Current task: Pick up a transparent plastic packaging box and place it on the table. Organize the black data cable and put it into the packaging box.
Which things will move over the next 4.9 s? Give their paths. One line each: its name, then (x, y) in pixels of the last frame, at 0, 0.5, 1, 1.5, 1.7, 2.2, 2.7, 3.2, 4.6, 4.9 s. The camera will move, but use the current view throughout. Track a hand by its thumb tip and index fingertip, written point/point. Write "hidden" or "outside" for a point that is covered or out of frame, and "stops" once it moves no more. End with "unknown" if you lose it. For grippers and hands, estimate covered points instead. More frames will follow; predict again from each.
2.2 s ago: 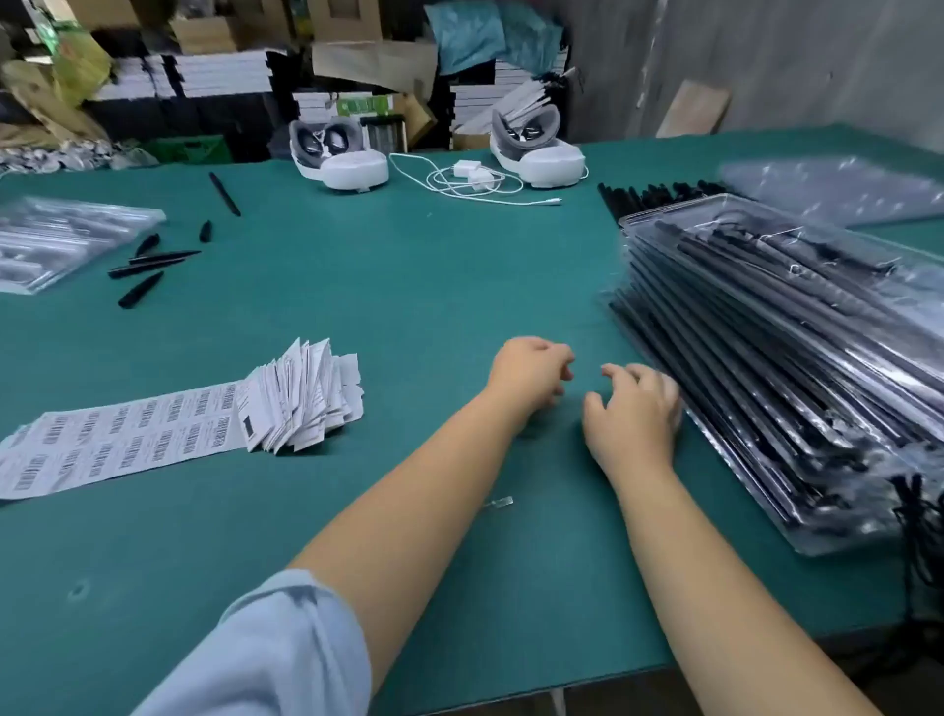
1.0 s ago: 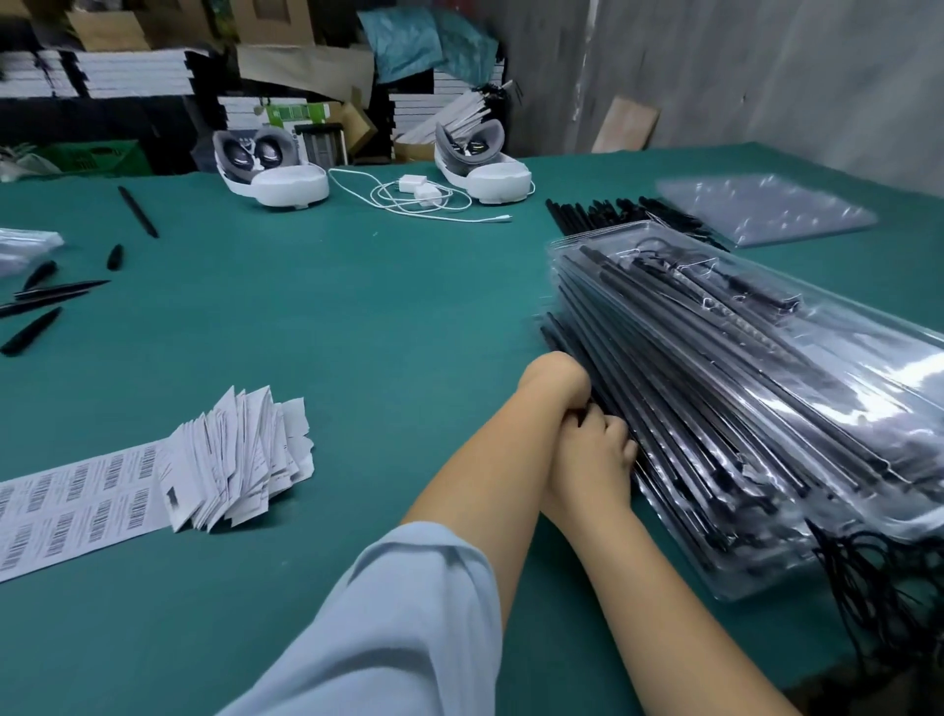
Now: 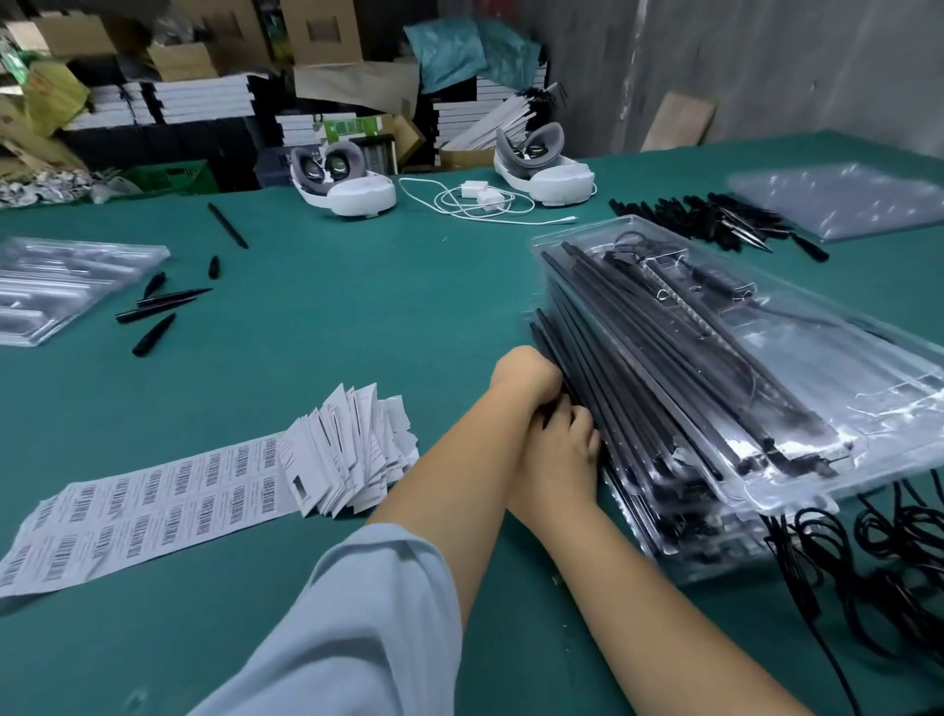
clear plastic package with black rods: (730, 332) (725, 337) (654, 382) (359, 440) (276, 458) (286, 505) (418, 536) (420, 521) (389, 478) (374, 485)
stack of clear plastic packages: (701, 406) (652, 400) stops
black USB cable: (804, 561) (804, 561) (840, 380) (678, 646) (583, 594) (452, 630) stops
strip of barcode labels: (147, 509) (147, 509) (147, 509) (147, 509) (147, 509) (147, 509) (147, 509) (168, 495) (79, 595) (60, 610)
pile of white paper manuals: (348, 450) (348, 450) (348, 450) (348, 450) (348, 450) (348, 450) (348, 450) (348, 450) (236, 415) (233, 416)
left hand: (538, 380)/(537, 394) (627, 305)/(605, 336) (524, 321)/(529, 317) (324, 393)/(348, 396) (226, 418)/(256, 410) (242, 452)/(270, 427) (378, 462)/(400, 442) (236, 481)/(239, 450) (269, 470)/(249, 441) (256, 451)/(228, 421)
right hand: (515, 441)/(535, 402) (513, 447)/(527, 424) unknown

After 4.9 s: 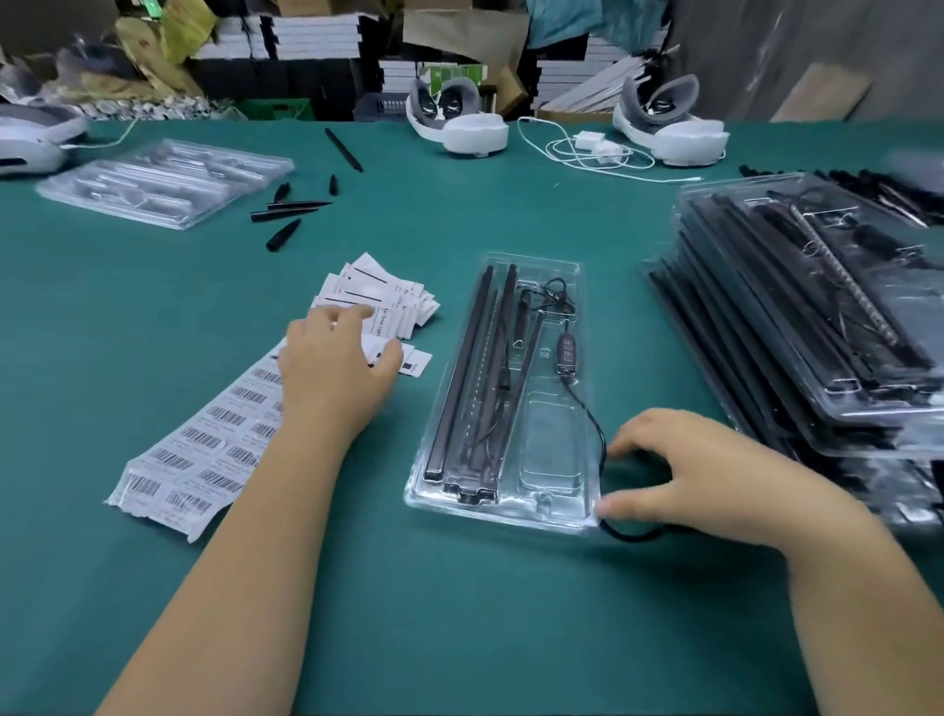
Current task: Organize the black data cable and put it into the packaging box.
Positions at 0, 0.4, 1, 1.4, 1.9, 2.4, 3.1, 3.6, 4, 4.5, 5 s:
clear plastic package with black rods: (513, 376) (513, 376) (470, 398) (459, 405) stops
black USB cable: (634, 528) (628, 506) (640, 467) (631, 440) (578, 344) (575, 338) (579, 365) (552, 362) (492, 334) (514, 330) (552, 345)
left hand: (389, 338)/(364, 309) (597, 504)/(584, 390) (536, 496)/(516, 401) (582, 352)/(583, 295) (491, 325)/(507, 334) (532, 305)/(564, 316) (572, 323)/(594, 280) (544, 311)/(576, 318) (475, 285)/(492, 305) (517, 300)/(519, 325) (557, 326)/(546, 365)
right hand: (590, 513)/(591, 454) (600, 455)/(593, 456) (649, 511)/(635, 484) (563, 329)/(580, 287) (571, 350)/(572, 365) (587, 328)/(567, 354) (575, 340)/(561, 367) (547, 337)/(516, 344) (539, 398)/(533, 408) (543, 366)/(538, 367) (599, 345)/(599, 333)

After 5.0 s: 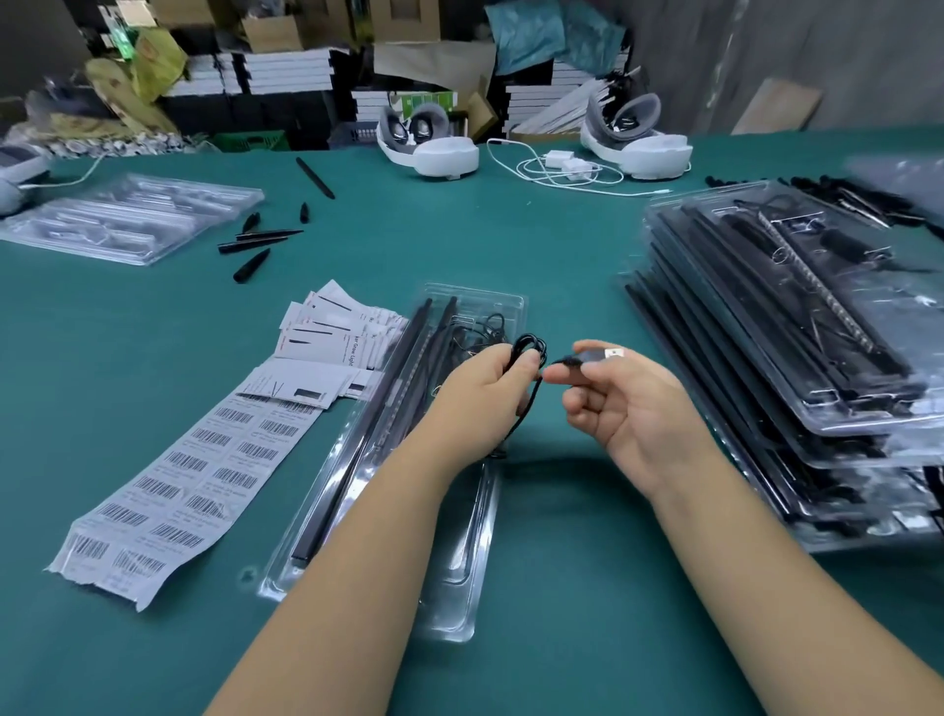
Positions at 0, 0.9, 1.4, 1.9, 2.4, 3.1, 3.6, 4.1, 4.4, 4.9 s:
black USB cable: (528, 366) (529, 355) (578, 380) (592, 389) (569, 377) (573, 378) (552, 349) (591, 385) (604, 411) (604, 419)
left hand: (532, 346)/(524, 387) (541, 341)/(542, 372) (580, 391)/(573, 373) (572, 418)/(552, 425) (593, 384)/(588, 378) (547, 343)/(534, 396) (516, 334)/(527, 361) (554, 372)/(552, 396) (574, 402)/(566, 417) (571, 397)/(540, 445)
right hand: (576, 363)/(575, 350) (572, 347)/(548, 348) (561, 367)/(525, 347) (639, 330)/(618, 358) (612, 348)/(599, 372) (584, 346)/(569, 347) (618, 322)/(587, 331) (649, 343)/(609, 326) (645, 343)/(624, 338) (684, 315)/(647, 380)

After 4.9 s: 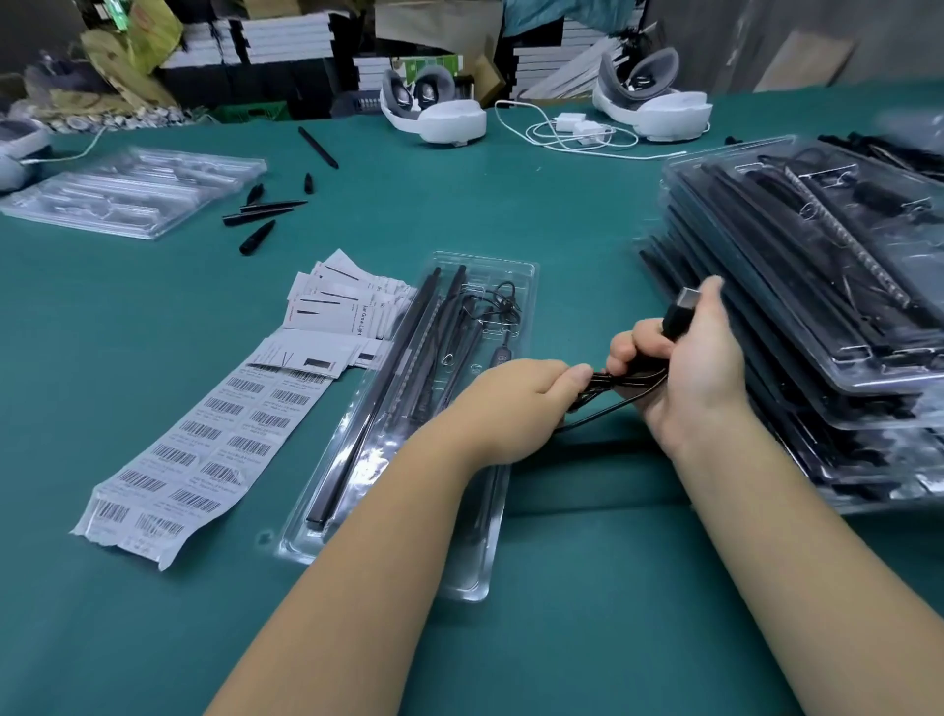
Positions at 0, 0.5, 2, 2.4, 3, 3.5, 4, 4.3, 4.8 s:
clear plastic package with black rods: (435, 402) (435, 402) (435, 402) (435, 402) (435, 402) (435, 402) (435, 402) (455, 401) (486, 388)
black USB cable: (619, 384) (592, 396) (609, 408) (565, 373) (561, 370) (559, 358) (549, 367) (559, 354) (605, 335)
left hand: (585, 362)/(554, 411) (582, 356)/(545, 410) (629, 411)/(603, 372) (590, 376)/(566, 412) (544, 378)/(559, 347) (550, 330)/(566, 325) (550, 326)/(576, 331) (566, 395)/(503, 368) (552, 449)/(516, 456)
right hand: (705, 275)/(665, 342) (598, 356)/(603, 396) (612, 373)/(596, 398) (569, 336)/(588, 398) (568, 339)/(586, 398) (572, 330)/(552, 387) (508, 376)/(513, 376) (536, 371)/(540, 386) (566, 338)/(574, 367)

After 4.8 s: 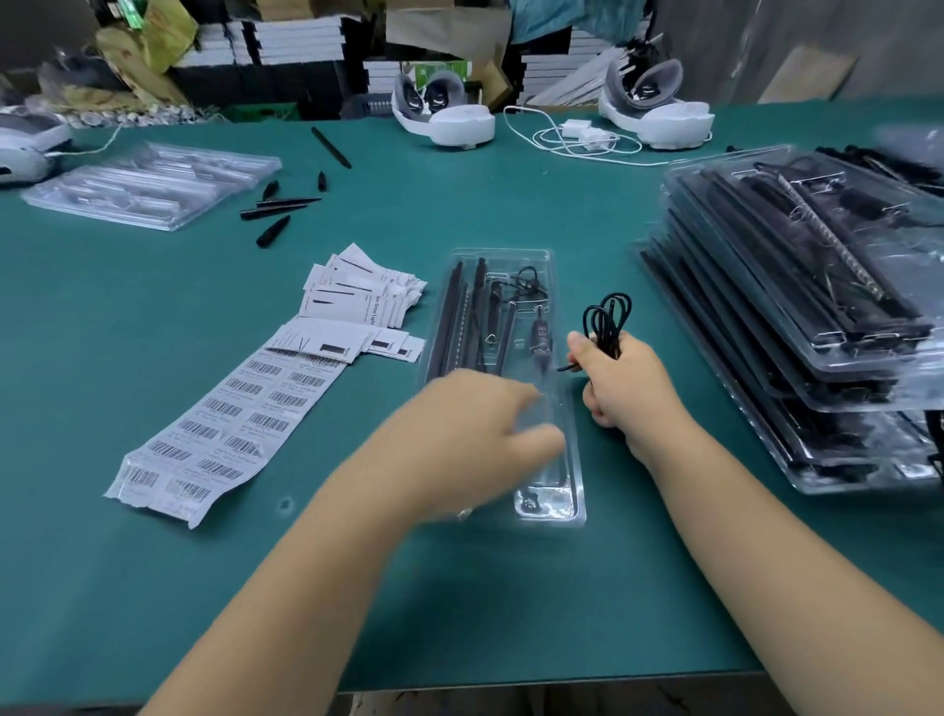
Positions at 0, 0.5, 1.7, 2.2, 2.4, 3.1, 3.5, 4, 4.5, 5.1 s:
black USB cable: (605, 328) (536, 427) (526, 409) (544, 427) (567, 414) (571, 414) (536, 401) (522, 398) (522, 419) (522, 418)
left hand: (554, 425)/(520, 434) (478, 389)/(517, 371) (634, 584)/(565, 458) (622, 556)/(578, 409) (622, 551)/(555, 397) (618, 538)/(549, 407) (617, 538)/(553, 403) (617, 535)/(547, 402) (571, 606)/(614, 523) (343, 340)/(342, 362)
right hand: (569, 330)/(576, 357) (557, 415)/(519, 407) (537, 416)/(535, 400) (549, 419)/(519, 413) (544, 433)/(516, 376) (573, 425)/(542, 376) (550, 396)/(544, 377) (537, 435)/(529, 379) (540, 384)/(524, 397) (555, 389)/(535, 405)

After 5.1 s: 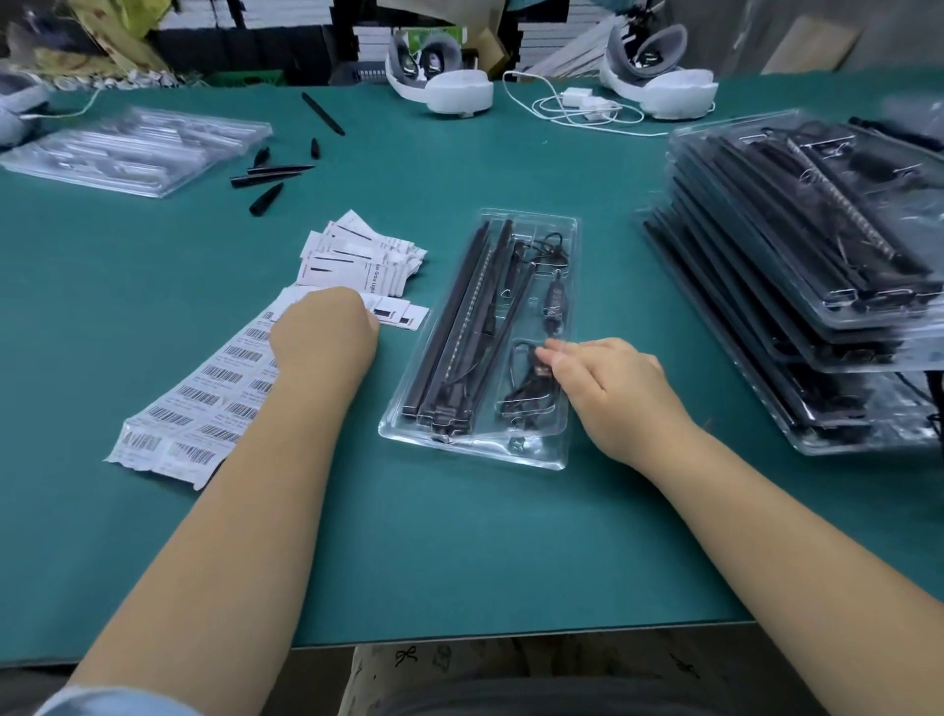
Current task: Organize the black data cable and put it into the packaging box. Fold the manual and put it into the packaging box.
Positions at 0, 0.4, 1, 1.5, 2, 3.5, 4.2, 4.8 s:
black USB cable: (527, 384) (532, 389) (534, 394) (529, 350) (552, 380) (550, 374) (529, 348) (544, 354)
folded white paper manual: hidden (536, 321) (591, 353) (584, 358) (632, 356) (615, 419) (560, 403) (589, 416)
left hand: (343, 307)/(343, 329) (511, 291)/(513, 278) (580, 457)/(564, 338) (541, 417)/(545, 373) (555, 406)/(553, 341) (538, 406)/(538, 353) (540, 397)/(541, 339) (550, 398)/(543, 372)
right hand: (561, 353)/(538, 372) (576, 345)/(531, 387) (574, 344)/(533, 362) (569, 342)/(546, 365) (621, 337)/(627, 360) (602, 384)/(592, 373) (573, 370)/(571, 364) (581, 378)/(573, 374)

